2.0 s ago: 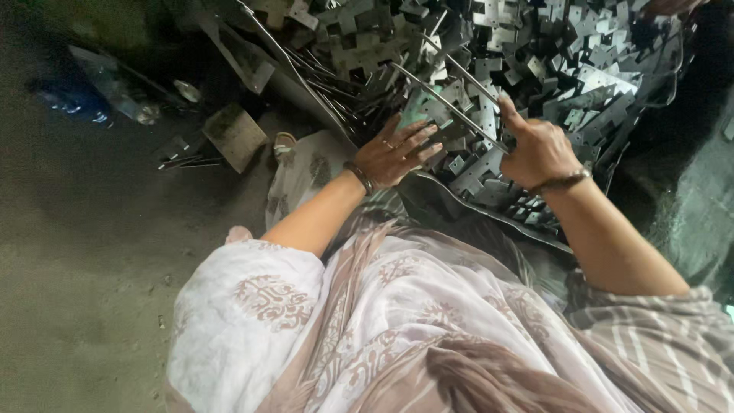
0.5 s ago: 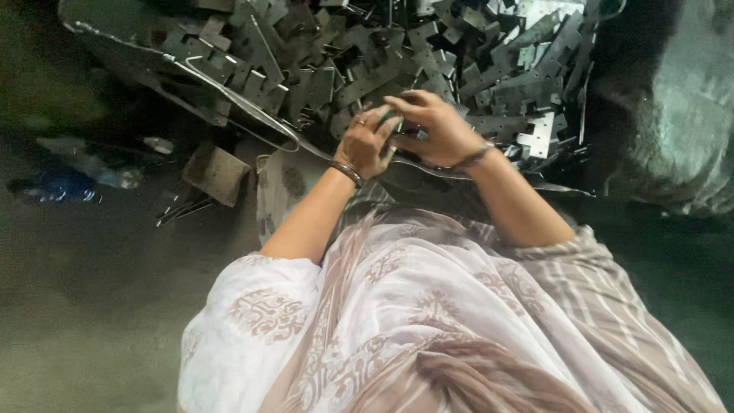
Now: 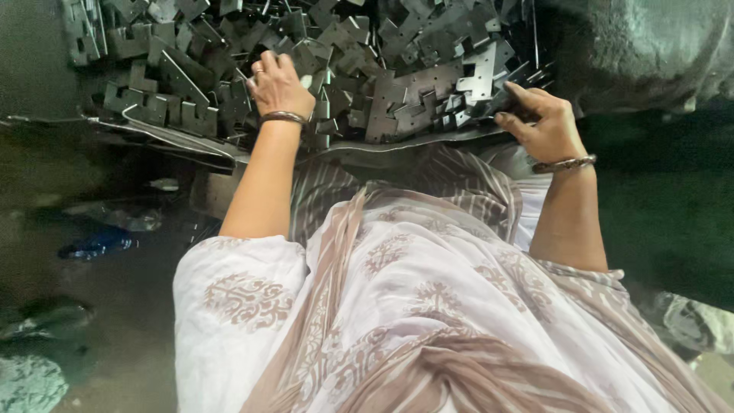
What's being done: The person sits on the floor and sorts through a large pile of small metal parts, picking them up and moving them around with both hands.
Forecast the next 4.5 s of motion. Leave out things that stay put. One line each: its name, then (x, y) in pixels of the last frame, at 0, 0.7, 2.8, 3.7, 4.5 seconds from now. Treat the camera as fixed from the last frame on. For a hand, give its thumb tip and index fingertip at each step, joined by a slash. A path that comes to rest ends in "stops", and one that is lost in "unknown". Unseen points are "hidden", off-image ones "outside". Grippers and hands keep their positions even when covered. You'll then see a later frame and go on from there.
notched steel hinge leaf: hidden hidden hidden (419, 59) (439, 60)
left hand: (306, 82)/(285, 65) (210, 44)/(203, 32) (260, 88)/(272, 45) (316, 44)/(291, 35) (240, 109)/(212, 62)
right hand: (498, 117)/(506, 84) (426, 95)/(418, 90) outside (444, 57)/(445, 44) (435, 84)/(431, 53)

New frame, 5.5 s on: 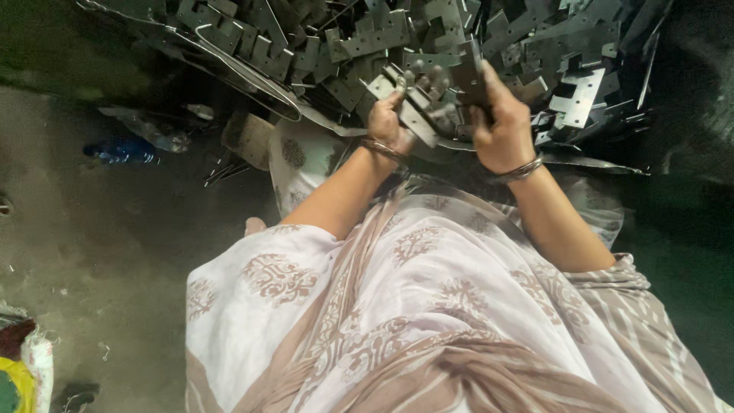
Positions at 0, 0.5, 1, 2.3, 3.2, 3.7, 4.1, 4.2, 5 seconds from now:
notched steel hinge leaf: (469, 76) (664, 45) outside hidden hidden hidden hidden hidden hidden
notched steel hinge leaf: (401, 106) (655, 47) outside hidden hidden hidden hidden hidden hidden
notched steel hinge leaf: hidden hidden hidden (614, 93) (639, 30) outside hidden hidden hidden
notched steel hinge leaf: hidden hidden hidden (359, 91) (620, 41) outside hidden hidden hidden
left hand: (399, 87)/(414, 71) (378, 122)/(376, 113) (395, 100)/(389, 87) (340, 95)/(354, 74) (348, 108)/(344, 80) (344, 107)/(329, 83) (282, 30)/(290, 44) (285, 38)/(290, 57) (325, 2)/(317, 11)
right hand: (471, 115)/(477, 68) (665, 75)/(676, 51) (686, 68)/(719, 34) (631, 75)/(625, 43) (638, 74)/(647, 41) (651, 96)/(689, 53) (559, 134)/(553, 109) (583, 103)/(576, 91) (554, 62)/(559, 48)

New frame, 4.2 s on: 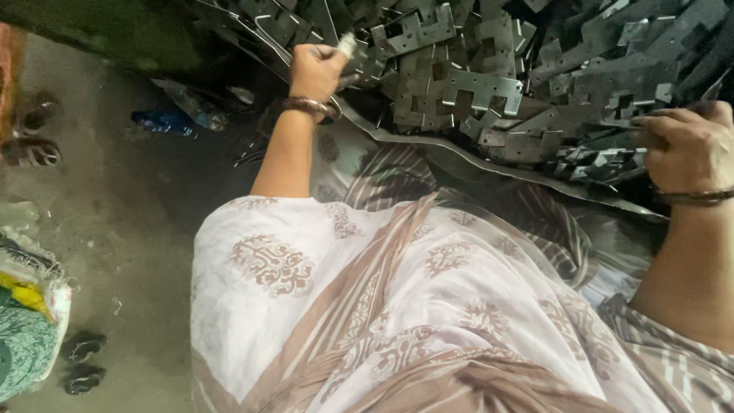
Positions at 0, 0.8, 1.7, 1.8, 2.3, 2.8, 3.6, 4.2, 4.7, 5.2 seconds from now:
notched steel hinge leaf: hidden hidden (617, 103) (586, 82) outside outside hidden hidden hidden hidden
notched steel hinge leaf: hidden outside (424, 50) (468, 83) outside outside hidden hidden hidden hidden
notched steel hinge leaf: (482, 91) (482, 91) (482, 91) (482, 91) (482, 91) (504, 60) hidden hidden hidden hidden
notched steel hinge leaf: hidden hidden hidden hidden hidden hidden (672, 45) (662, 95) (660, 98) (686, 96)
left hand: (357, 41)/(358, 58) (402, 10)/(392, 17) (416, 36)/(425, 16) (452, 70)/(464, 48) (479, 116)/(503, 75) (487, 86)/(484, 47) outside outside outside outside
right hand: (651, 141)/(645, 127) (626, 93)/(633, 80) (598, 124)/(634, 76) (573, 113)/(602, 62) outside (675, 76)/(708, 29) (719, 46)/(719, 43) (680, 111)/(694, 88) (669, 114)/(686, 92) (689, 78)/(692, 59)

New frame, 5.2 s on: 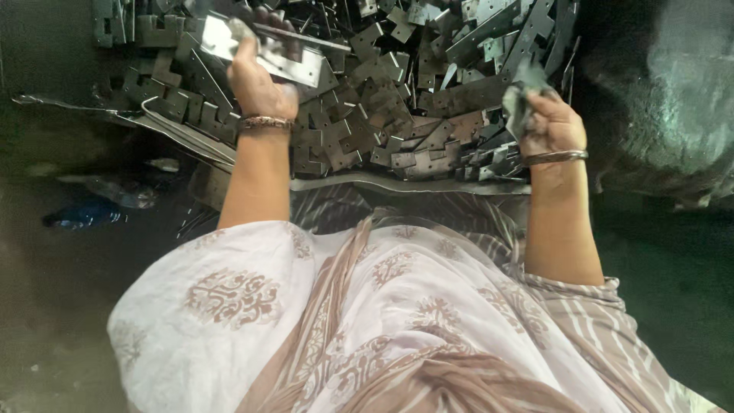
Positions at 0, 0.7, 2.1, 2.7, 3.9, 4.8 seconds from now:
notched steel hinge leaf: (522, 101) (535, 96) (680, 52) (680, 52) hidden hidden
shiny steel hinge leaf: (262, 50) (540, 101) (697, 54) (697, 54) hidden hidden
notched steel hinge leaf: hidden hidden (539, 83) (481, 76) (680, 74) hidden
shiny steel hinge leaf: hidden hidden hidden (319, 56) (694, 79) hidden
left hand: (246, 30)/(257, 23) (412, 86)/(373, 47) (308, 9)/outside (321, 36)/(330, 23) (396, 109)/(394, 97) outside
right hand: (529, 82)/(527, 67) (547, 115)/(538, 90) (560, 97)/(564, 84) (481, 114)/(486, 74) (624, 62)/(667, 30) (527, 69)/(526, 47)

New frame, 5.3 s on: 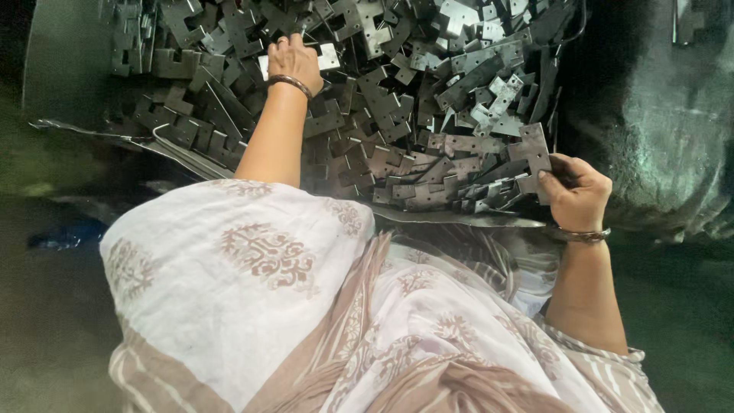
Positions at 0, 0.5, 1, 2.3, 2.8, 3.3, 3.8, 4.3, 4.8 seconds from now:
notched steel hinge leaf: (532, 161) (488, 177) (407, 177) (665, 179) hidden hidden hidden hidden hidden
shiny steel hinge leaf: (300, 61) (243, 55) (399, 170) (672, 184) hidden hidden hidden hidden hidden
notched steel hinge leaf: hidden hidden hidden hidden (518, 163) (541, 150) (525, 145) (665, 119) (674, 155)
shiny steel hinge leaf: hidden hidden hidden hidden (335, 61) (335, 83) (528, 152) (673, 125) (689, 158)
left hand: (308, 71)/(304, 58) (232, 38)/(236, 34) (390, 141)/(422, 153) (266, 66)/(258, 47) (328, 59)/(333, 47) (331, 49)/(339, 52) (459, 139)/(438, 112) (404, 100)/(403, 86) (365, 71)/(346, 17)
right hand: (543, 170)/(549, 156) (503, 177)/(504, 163) (426, 204)/(426, 163) (495, 145)/(520, 88) (525, 170)/(529, 159) (527, 151)/(546, 116) (519, 175)/(512, 146) (646, 149)/(670, 124) (495, 113)/(512, 97)

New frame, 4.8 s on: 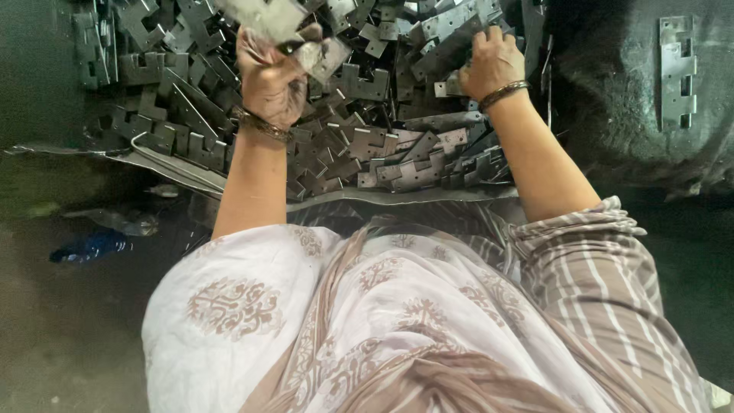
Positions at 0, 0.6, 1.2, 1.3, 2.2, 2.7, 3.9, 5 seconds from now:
notched steel hinge leaf: (461, 83) (561, 56) (452, 105) (493, 73) (643, 69) (643, 69) hidden hidden
notched steel hinge leaf: hidden (370, 22) (433, 88) (481, 75) (660, 70) (660, 70) hidden hidden
notched steel hinge leaf: hidden hidden hidden hidden (459, 91) (522, 67) hidden (655, 72)
left hand: (301, 51)/outside (374, 27)/(368, 17) (435, 84)/(431, 74) (434, 97)/(421, 73) (372, 88)/(370, 68) (374, 114)/(378, 108) (326, 103)/(323, 87) (305, 93)/(287, 51)
right hand: (467, 65)/(482, 43) (581, 101)/(593, 68) (462, 127)/(468, 91) (516, 108)/(509, 83) (487, 109)/(467, 81) (544, 71)/(540, 61) (672, 65)/(712, 34) (545, 114)/(531, 115)

